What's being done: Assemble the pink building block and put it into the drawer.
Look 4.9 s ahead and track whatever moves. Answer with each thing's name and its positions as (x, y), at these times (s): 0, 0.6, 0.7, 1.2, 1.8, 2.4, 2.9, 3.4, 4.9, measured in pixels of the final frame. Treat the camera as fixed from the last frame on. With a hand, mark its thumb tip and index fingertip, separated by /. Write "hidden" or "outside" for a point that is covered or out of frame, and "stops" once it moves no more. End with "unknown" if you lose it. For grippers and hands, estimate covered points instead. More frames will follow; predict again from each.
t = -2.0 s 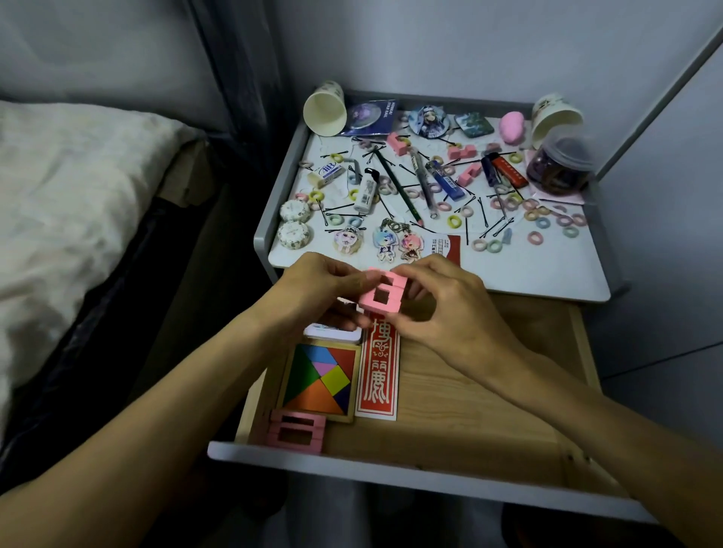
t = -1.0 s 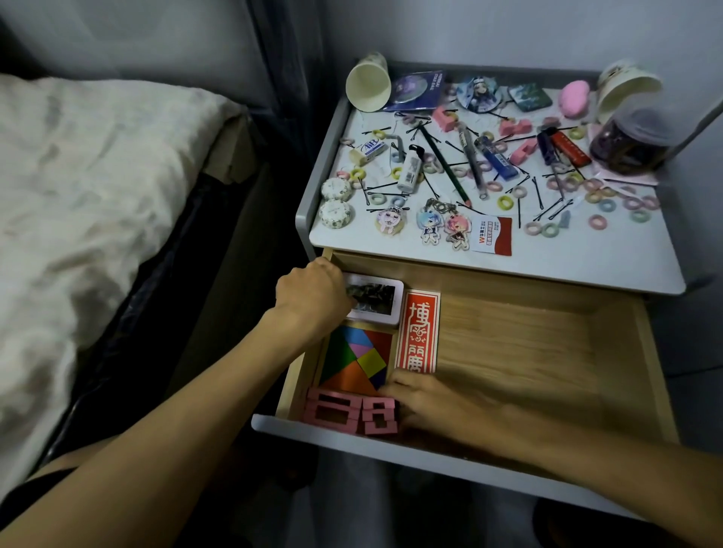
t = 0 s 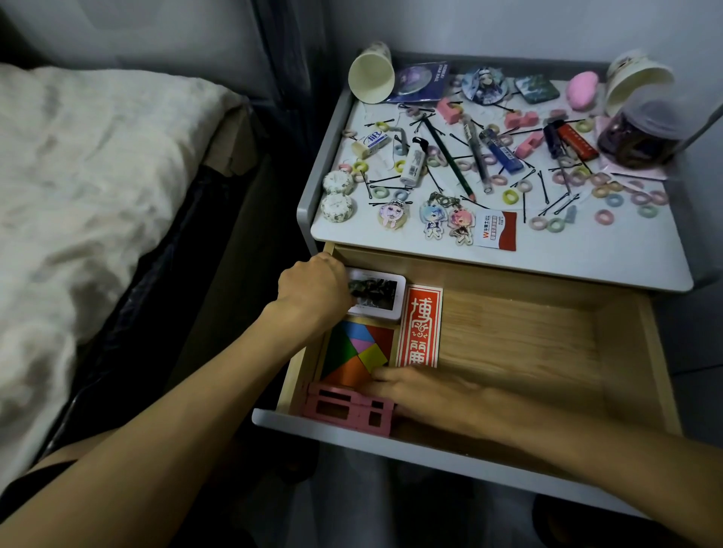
small pink block piece: (448, 111) (448, 111) (448, 111) (448, 111) (448, 111) (456, 113) (466, 81) (482, 160) (490, 231)
pink notched building block: (529, 145) (529, 145) (529, 145) (529, 145) (525, 128) (522, 114) (517, 115) (546, 150) (506, 248)
pink block piece: (521, 119) (521, 119) (521, 119) (521, 119) (521, 119) (535, 96) (526, 106) (574, 129) (546, 224)
left hand: (352, 293)/(321, 261) (352, 294)/(321, 262) (351, 294)/(320, 261) (345, 286)/(323, 269) (431, 144)/(441, 143) (453, 108)/(453, 104) (465, 85)/(456, 90) (472, 167)/(483, 172) (502, 243)/(501, 237)
right hand: (382, 406)/(351, 381) (381, 412)/(350, 383) (381, 409)/(351, 383) (389, 395)/(359, 367) (533, 160)/(511, 144) (534, 96)/(537, 91) (527, 114)/(527, 98) (562, 144)/(559, 129) (519, 241)/(525, 215)

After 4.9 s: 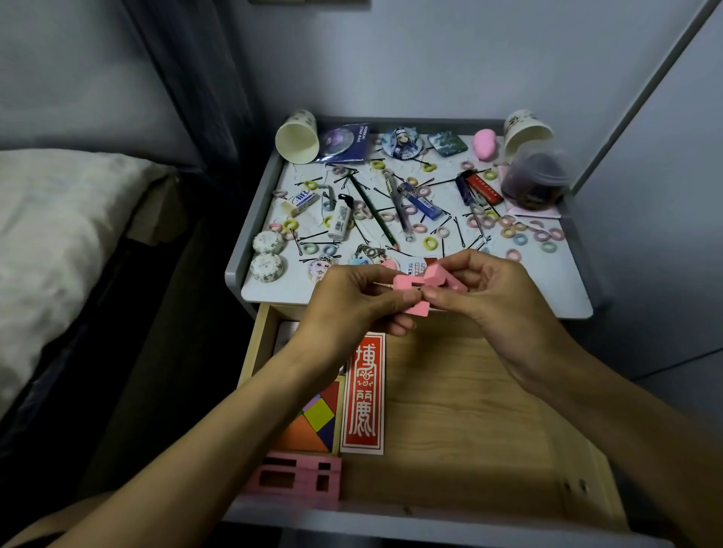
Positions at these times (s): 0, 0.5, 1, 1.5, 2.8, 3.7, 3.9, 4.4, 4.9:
pink notched building block: (415, 301) (412, 299) (412, 302) (413, 310) (415, 317) (412, 317) (404, 316) (374, 314) (345, 333)
pink block piece: (444, 277) (444, 280) (441, 282) (445, 276) (410, 292) (408, 292) (410, 295) (383, 295) (354, 318)
left hand: (410, 296)/(412, 289) (397, 285)/(409, 283) (399, 286)/(408, 280) (399, 298)/(410, 292) (406, 305)/(413, 296) (407, 296)/(412, 301) (395, 298)/(403, 303) (368, 297)/(378, 305) (343, 315)/(351, 327)
right hand: (424, 293)/(427, 268) (424, 296)/(428, 274) (420, 297)/(422, 273) (429, 284)/(423, 251) (416, 293)/(403, 271) (417, 291)/(410, 286) (407, 303)/(402, 284) (385, 342)/(383, 276) (352, 357)/(355, 305)

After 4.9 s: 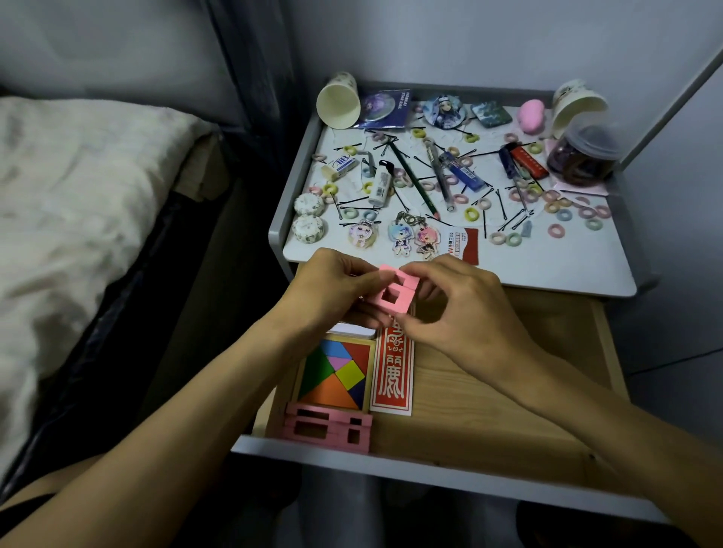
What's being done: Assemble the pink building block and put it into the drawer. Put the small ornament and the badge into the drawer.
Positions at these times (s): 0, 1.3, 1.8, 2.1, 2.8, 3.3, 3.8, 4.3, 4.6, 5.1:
pink notched building block: (392, 293) (303, 424) (297, 422) stops
small pink character badge: (361, 234) (361, 234) (361, 234) (361, 234) (360, 239) (365, 215) (371, 206) (357, 341) (319, 405) (295, 420)
white speckled ornament: (307, 227) (307, 227) (307, 227) (307, 227) (307, 208) (311, 211) (315, 214) (320, 218) (307, 258) (311, 252)
left hand: (389, 276)/(394, 289) (291, 289)/(293, 285) (295, 289)/(296, 285) (291, 290)/(290, 282) (318, 233)/(307, 211) (315, 194)/(307, 166) (319, 192)/(318, 171) (334, 225)/(327, 203) (324, 262)/(321, 245) (326, 257)/(325, 240)
right hand: (396, 316)/(400, 267) (321, 418)/(302, 401) (311, 413)/(294, 400) (308, 418)/(296, 408) (348, 250)/(355, 220) (352, 229)/(361, 197) (368, 215)/(368, 202) (358, 334)/(356, 328) (313, 407)/(312, 396) (291, 414)/(290, 400)

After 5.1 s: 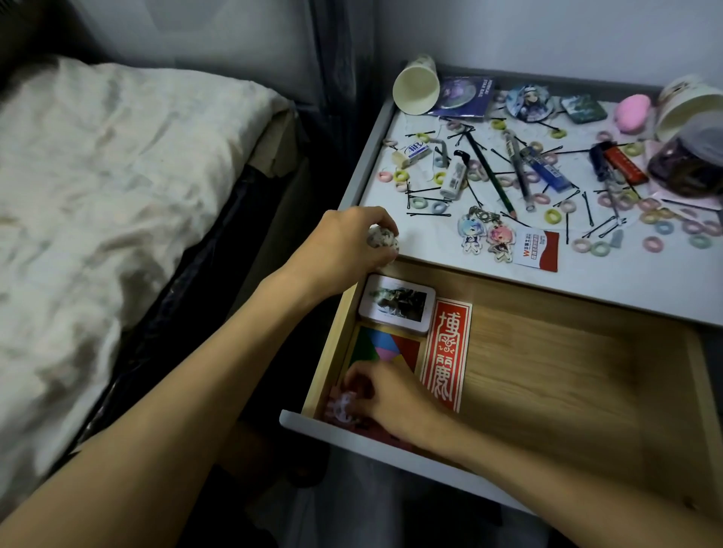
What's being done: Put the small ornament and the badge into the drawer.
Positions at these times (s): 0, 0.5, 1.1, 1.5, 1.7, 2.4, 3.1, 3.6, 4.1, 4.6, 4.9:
white speckled ornament: (383, 238) (385, 242) (423, 303) (415, 390) (398, 426) (387, 421) stops
badge on purple card: (462, 96) (462, 96) (462, 96) (462, 96) (462, 96) (462, 96) (462, 96) (462, 96) (479, 87) (490, 88) (485, 91)
left hand: (397, 246)/(397, 228) (400, 251)/(400, 232) (427, 319)/(427, 285) (381, 303)/(368, 282) (374, 302)/(363, 299) (373, 301)/(364, 301) (418, 259)/(408, 253) (504, 182)/(495, 166) (500, 102)/(471, 97) (475, 100)/(472, 72) (476, 99)/(465, 78)
right hand: (340, 399)/(340, 385) (338, 396)/(338, 386) (416, 302)/(408, 307) (409, 395)/(403, 383) (392, 425)/(382, 406) (381, 409)/(371, 388) (457, 313)/(446, 305) (568, 224)/(557, 217) (577, 113)/(571, 102) (568, 113)/(578, 98) (550, 97)/(565, 88)

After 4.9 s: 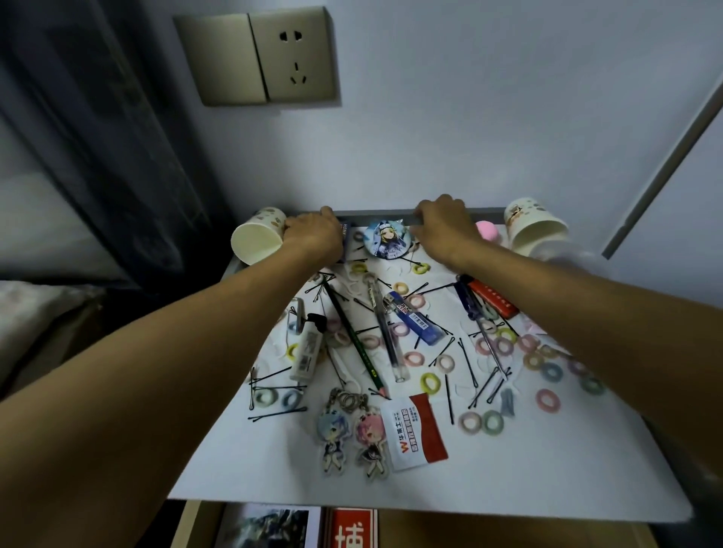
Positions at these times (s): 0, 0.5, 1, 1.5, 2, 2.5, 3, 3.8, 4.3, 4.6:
round blue character badge: (387, 238) (394, 229) (424, 247) (407, 266) stops
green square badge: hidden hidden hidden (422, 237) (419, 228) (371, 350) outside outside outside outside
badge on purple card: (341, 232) (344, 236) (344, 233) (350, 240) (341, 224) (343, 372) outside outside outside outside
red and white card: (413, 431) (413, 431) (413, 431) (413, 431) (413, 431) (413, 431) (414, 416) outside outside (267, 547)
left hand: (332, 241)/(319, 221) (354, 236)/(322, 219) (356, 243)/(315, 221) (361, 247)/(317, 215) (337, 215)/(340, 197) (359, 319)/(365, 321) (258, 485)/(262, 514) outside outside (93, 503)/(89, 497)
right hand: (404, 231)/(416, 219) (389, 231)/(401, 228) (425, 245)/(428, 243) (424, 230)/(432, 230) (417, 235)/(426, 222) (374, 315)/(365, 286) (394, 447)/(418, 400) outside outside outside/(265, 528)

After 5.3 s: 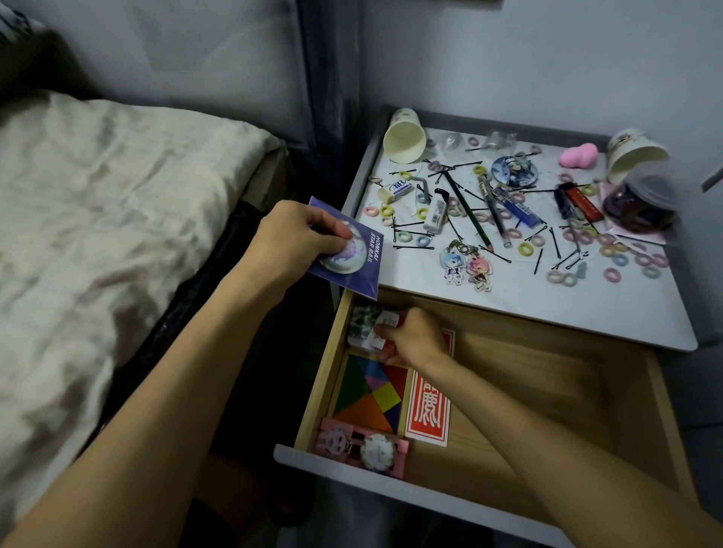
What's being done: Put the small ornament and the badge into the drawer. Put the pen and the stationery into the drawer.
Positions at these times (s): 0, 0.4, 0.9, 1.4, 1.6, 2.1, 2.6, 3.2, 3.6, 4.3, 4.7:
green square badge: (363, 324) (378, 326) (378, 326) (378, 326) (378, 326) (378, 326) (378, 326) (378, 326) (378, 326) (378, 326) hidden
badge on purple card: (343, 250) (352, 257) (352, 261) (396, 315) (415, 370) (372, 389) (369, 392) stops
red and white card: (385, 332) (409, 341) (402, 330) stops
dark green pencil: (468, 209) (468, 209) (468, 209) (468, 209) (468, 209) (468, 209) (468, 209) (468, 209) (458, 183) (489, 176) (453, 213)
clear plastic pen: (494, 210) (494, 210) (494, 210) (494, 210) (494, 210) (494, 210) (494, 210) (494, 210) (494, 206) (535, 207) (469, 263)
left hand: (348, 245)/(348, 240) (352, 252)/(356, 247) (351, 257)/(356, 252) (387, 302)/(387, 293) (357, 300)/(350, 294) (368, 316)/(364, 320) (371, 315)/(364, 317) (439, 242)/(443, 225) (468, 211)/(477, 209) (485, 198)/(502, 193) (467, 205)/(475, 228)
right hand: (376, 328)/(383, 330) (413, 337)/(418, 327) (393, 328)/(398, 348) (427, 326)/(420, 334) (448, 372)/(446, 382) (401, 401)/(398, 401) (393, 399)/(395, 392) (507, 278)/(505, 287) (506, 222)/(512, 213) (545, 231)/(540, 218) (547, 216)/(547, 220)

